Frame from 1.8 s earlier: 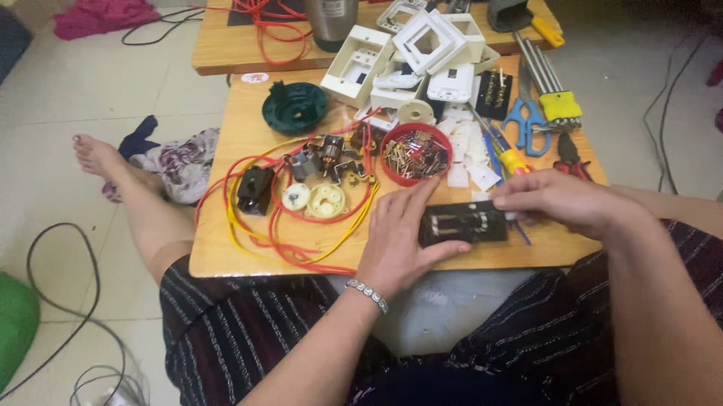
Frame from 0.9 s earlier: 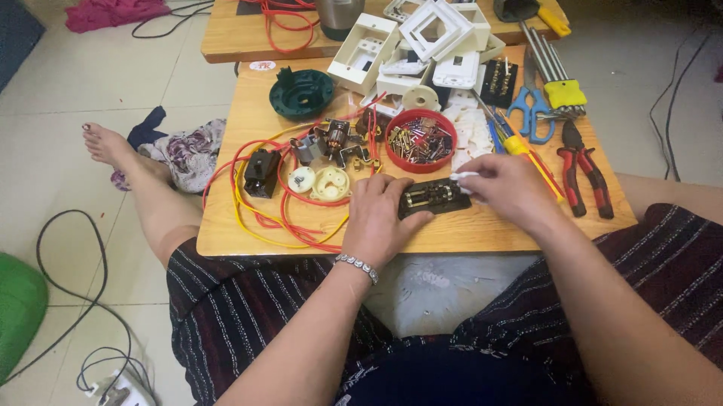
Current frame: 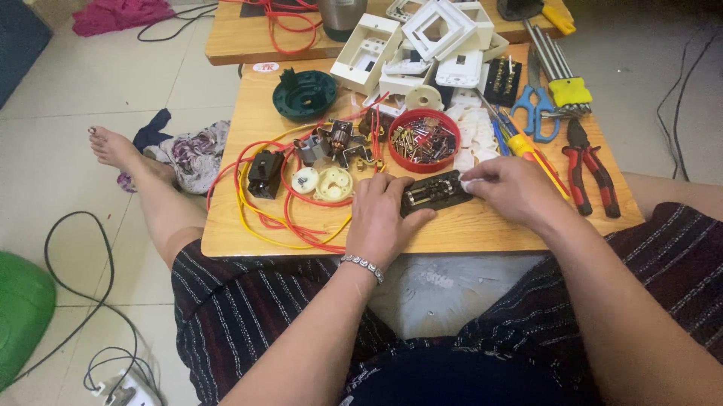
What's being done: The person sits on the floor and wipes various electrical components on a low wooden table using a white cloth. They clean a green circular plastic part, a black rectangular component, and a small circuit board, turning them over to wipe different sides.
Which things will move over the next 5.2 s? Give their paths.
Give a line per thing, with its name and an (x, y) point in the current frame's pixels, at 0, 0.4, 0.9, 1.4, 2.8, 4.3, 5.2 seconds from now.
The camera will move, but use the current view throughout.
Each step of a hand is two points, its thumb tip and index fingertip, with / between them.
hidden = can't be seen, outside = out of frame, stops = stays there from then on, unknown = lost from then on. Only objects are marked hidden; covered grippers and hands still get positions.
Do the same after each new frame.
small white cloth: (465, 184) (467, 174) (465, 173) (475, 194) (440, 207) (450, 218) (453, 222)
left hand: (430, 217)/(411, 182) (432, 219)/(413, 184) (433, 218)/(415, 183) (434, 217)/(414, 182) (432, 224)/(421, 181) (439, 208)/(418, 162) (443, 230)/(424, 168)
right hand: (472, 193)/(466, 184) (467, 183)/(461, 172) (466, 181)/(460, 173) (477, 202)/(474, 191) (441, 213)/(444, 211) (455, 219)/(455, 212) (459, 231)/(455, 222)

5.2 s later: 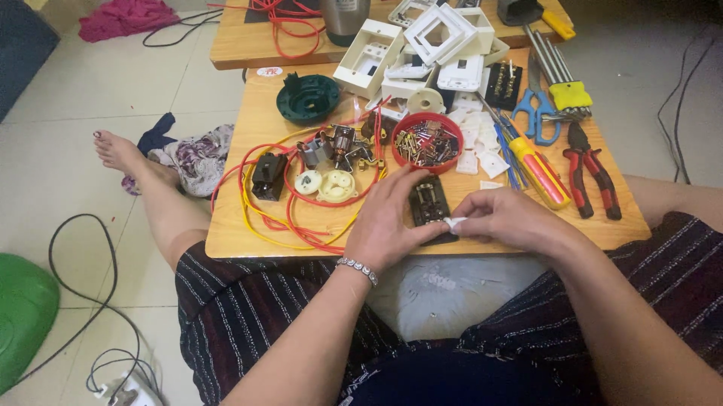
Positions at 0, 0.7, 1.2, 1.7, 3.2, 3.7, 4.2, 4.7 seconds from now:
small white cloth: (454, 224) (455, 202) (444, 194) (441, 193) (462, 210) (460, 202) (465, 216) (466, 208)
left hand: (443, 232)/(425, 171) (443, 228)/(425, 182) (444, 229)/(427, 186) (443, 228)/(427, 185) (448, 236)/(442, 196) stops
right hand: (459, 233)/(455, 225) (457, 215)/(456, 199) (456, 201)/(451, 195) (452, 199)/(445, 192) (465, 205)/(468, 204) (468, 212)/(467, 200) (469, 211)/(472, 204) (471, 222)/(466, 203)

